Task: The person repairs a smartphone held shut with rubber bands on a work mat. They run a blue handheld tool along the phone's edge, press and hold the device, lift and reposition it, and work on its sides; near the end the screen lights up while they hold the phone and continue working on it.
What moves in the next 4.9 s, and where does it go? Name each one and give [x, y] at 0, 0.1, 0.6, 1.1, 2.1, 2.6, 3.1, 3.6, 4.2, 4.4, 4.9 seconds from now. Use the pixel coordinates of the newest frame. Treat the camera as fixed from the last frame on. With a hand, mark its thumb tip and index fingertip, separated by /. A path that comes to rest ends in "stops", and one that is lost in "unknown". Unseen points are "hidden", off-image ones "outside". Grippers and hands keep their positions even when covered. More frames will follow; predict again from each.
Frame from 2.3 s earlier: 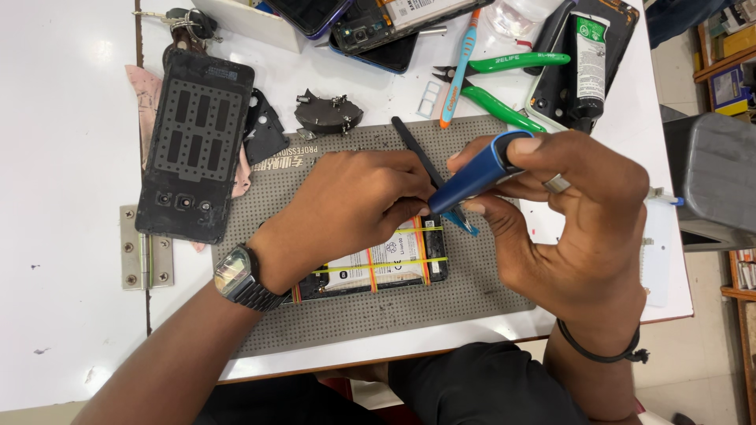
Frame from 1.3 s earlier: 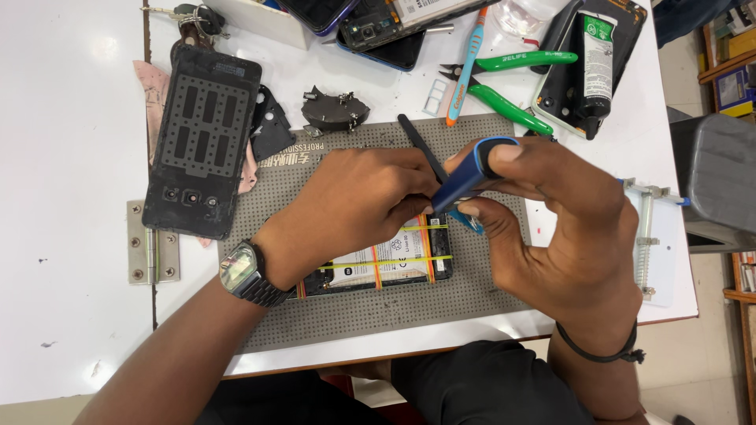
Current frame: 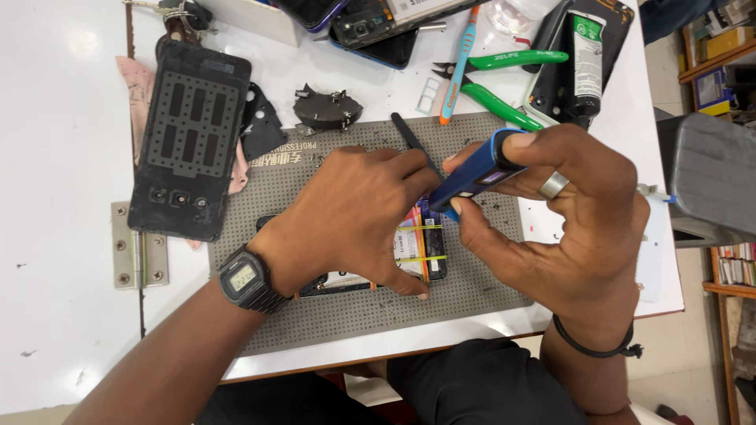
smartphone wrapped in rubber bands: [354, 249] [354, 247] [353, 247] [352, 247] [353, 246] [353, 248] [352, 248] [353, 247] [351, 248] [355, 249] [287, 156]
blue electric screwdriver: [475, 172] [474, 171] [474, 172] [473, 180] [472, 179] [472, 179] [481, 172] [480, 174] [578, 156] [619, 168] [610, 176]
left hand: [422, 288]/[426, 188] [423, 289]/[424, 188] [424, 287]/[420, 193] [424, 281]/[421, 194] [426, 282]/[418, 194] [427, 283]/[419, 194] [427, 283]/[416, 195] [426, 284]/[421, 192] [418, 294]/[416, 191] [418, 292]/[420, 196] [206, 111]/[344, 31]
right hand: [456, 193]/[522, 133] [457, 193]/[520, 133] [459, 194]/[523, 133] [462, 201]/[520, 148] [465, 204]/[519, 140] [464, 200]/[518, 142] [467, 200]/[553, 138] [455, 207]/[539, 142] [557, 172]/[669, 132] [609, 179]/[720, 141] [637, 192]/[693, 122]

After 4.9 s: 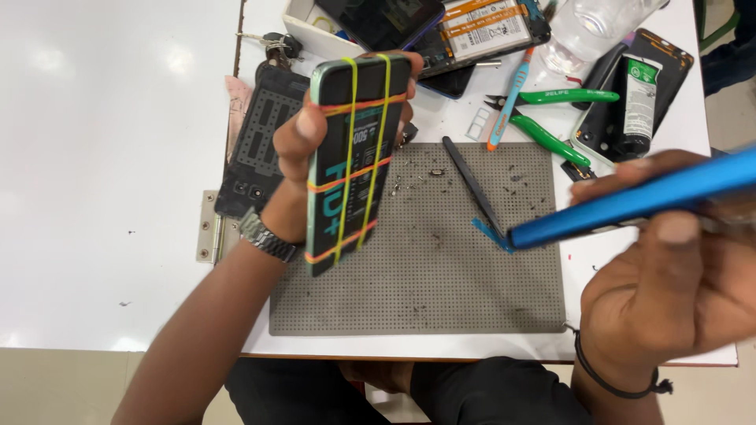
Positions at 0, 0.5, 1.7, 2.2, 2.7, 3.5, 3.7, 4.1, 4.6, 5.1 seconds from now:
smartphone wrapped in rubber bands: [354, 163] [428, 199] [467, 227] [422, 231] [418, 233] [418, 244] [416, 241] [433, 223] [410, 275] [406, 273]
blue electric screwdriver: [638, 202] [526, 229] hidden [537, 255] [547, 283] [547, 298] [546, 298] [661, 250] [670, 243] [644, 214]
left hand: [304, 121]/[411, 66] [408, 215]/[442, 82] [492, 304]/[439, 108] [355, 217]/[475, 121] [354, 189]/[481, 160] [341, 233]/[427, 202] [342, 220]/[439, 186] [412, 273]/[512, 157] [439, 324]/[472, 239] [454, 322]/[470, 230]
right hand: [661, 217]/[717, 160] [451, 301]/[494, 152] [461, 329]/[479, 158] [434, 320]/[532, 166] [454, 270]/[538, 198] [460, 265]/[536, 207] [462, 264]/[534, 207] [615, 218]/[662, 168] [632, 228]/[682, 174] [727, 231]/[640, 198]

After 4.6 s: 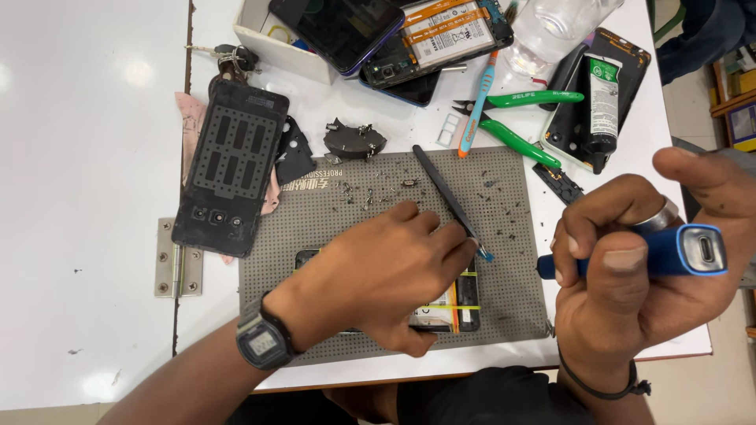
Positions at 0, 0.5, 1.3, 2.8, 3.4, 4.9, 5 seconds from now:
blue electric screwdriver: [650, 254] [621, 224] [548, 234] [535, 228] [524, 227] [602, 281] [605, 278]
left hand: [423, 343]/[450, 251] [438, 340]/[448, 242] [360, 171]/[354, 169] [332, 202]/[332, 198] [348, 182]/[340, 186] [400, 222]/[416, 222] [404, 224]/[422, 224]
right hand: [612, 242]/[656, 179] [708, 243]/[615, 205] [629, 209]/[596, 219] [550, 167]/[530, 157] [539, 175]/[526, 164] [572, 294]/[653, 257] [568, 283]/[653, 253]

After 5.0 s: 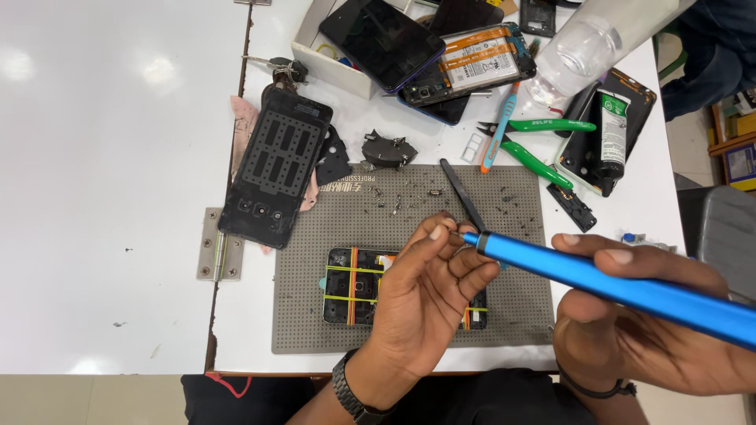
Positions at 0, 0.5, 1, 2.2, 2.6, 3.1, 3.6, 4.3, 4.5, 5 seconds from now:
blue electric screwdriver: [614, 283] [616, 280] [614, 283] [617, 299] [615, 304] [617, 285] [610, 295] [624, 259] [622, 269] [631, 338]
left hand: [434, 227]/[451, 228] [442, 232]/[455, 230] [442, 235]/[454, 233] [443, 240]/[455, 240] [443, 240]/[456, 241] [445, 242]/[461, 239] [437, 236]/[461, 232] [451, 249]/[460, 242] [447, 245]/[468, 252] [482, 307]/[485, 297]
right hand: [582, 286]/[656, 264] [600, 282]/[641, 263] [610, 288]/[630, 247] [633, 289]/[576, 287] [625, 290]/[570, 285] [633, 267]/[570, 284] [634, 294]/[580, 277] [650, 291]/[640, 254] [627, 285]/[638, 228] [609, 338]/[635, 321]

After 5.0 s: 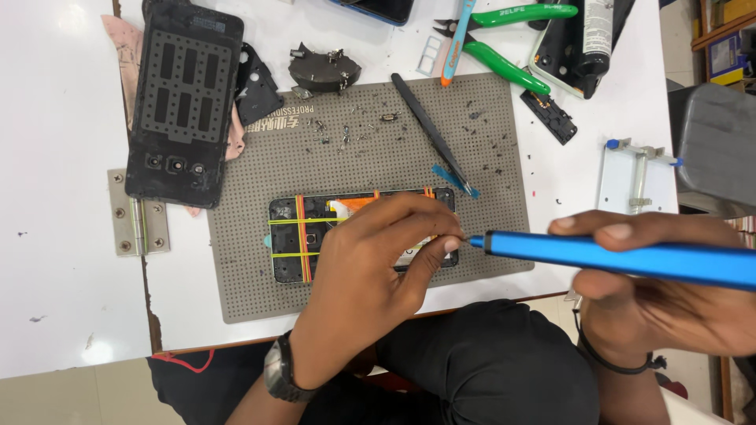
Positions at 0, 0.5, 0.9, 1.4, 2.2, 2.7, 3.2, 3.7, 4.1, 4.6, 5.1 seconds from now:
blue electric screwdriver: [614, 256] [604, 238] [571, 247] [565, 241] [575, 245] [573, 271] [568, 271] [559, 292] [539, 270] [520, 266] [519, 272]
left hand: [449, 246]/[452, 234] [433, 259]/[452, 248] [442, 265]/[452, 254] [440, 284]/[452, 261] [436, 279]/[454, 260] [438, 279]/[453, 263] [440, 279]/[455, 261] [437, 278]/[451, 261] [432, 273]/[447, 258] [447, 283]/[453, 251] [448, 275]/[449, 243]
right hand: [592, 259]/[620, 237] [551, 238]/[609, 203] [543, 275]/[528, 229] [506, 257]/[623, 184] [525, 270]/[558, 232] [648, 235]/[541, 259] [634, 256]/[539, 268] [645, 284]/[535, 276] [519, 281]/[564, 220] [502, 286]/[581, 249] [506, 282]/[576, 246]

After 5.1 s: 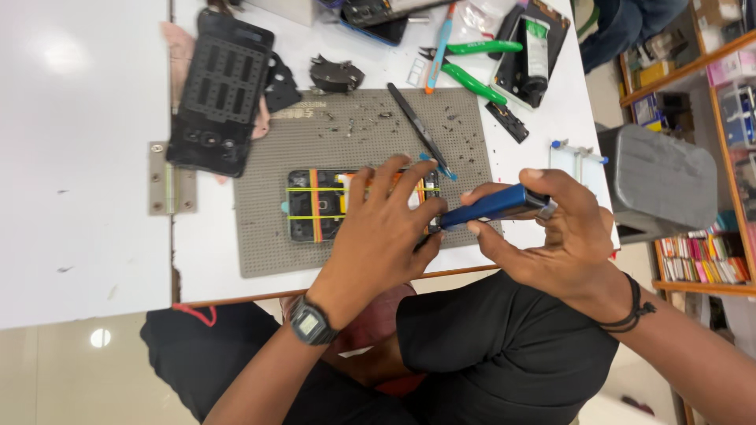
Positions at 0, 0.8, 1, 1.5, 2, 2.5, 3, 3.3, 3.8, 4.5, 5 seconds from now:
blue electric screwdriver: [491, 207] [523, 264] [524, 274] [559, 285] [581, 294] [565, 283] [553, 301] [551, 292] [545, 268] [634, 320] [577, 283]
left hand: [435, 238]/[436, 209] [433, 240]/[428, 195] [435, 244]/[429, 197] [439, 239]/[428, 197] [438, 232]/[426, 194] [431, 225]/[429, 202] [425, 221]/[428, 204] stops
right hand: [482, 226]/[528, 171] [550, 250]/[503, 254] [539, 279]/[500, 254] [552, 285]/[524, 254] [575, 312]/[547, 269] [567, 298]/[534, 263] [570, 303]/[537, 268] [565, 300]/[527, 265] [533, 274]/[519, 237] [624, 310]/[608, 313] [570, 283]/[557, 256]

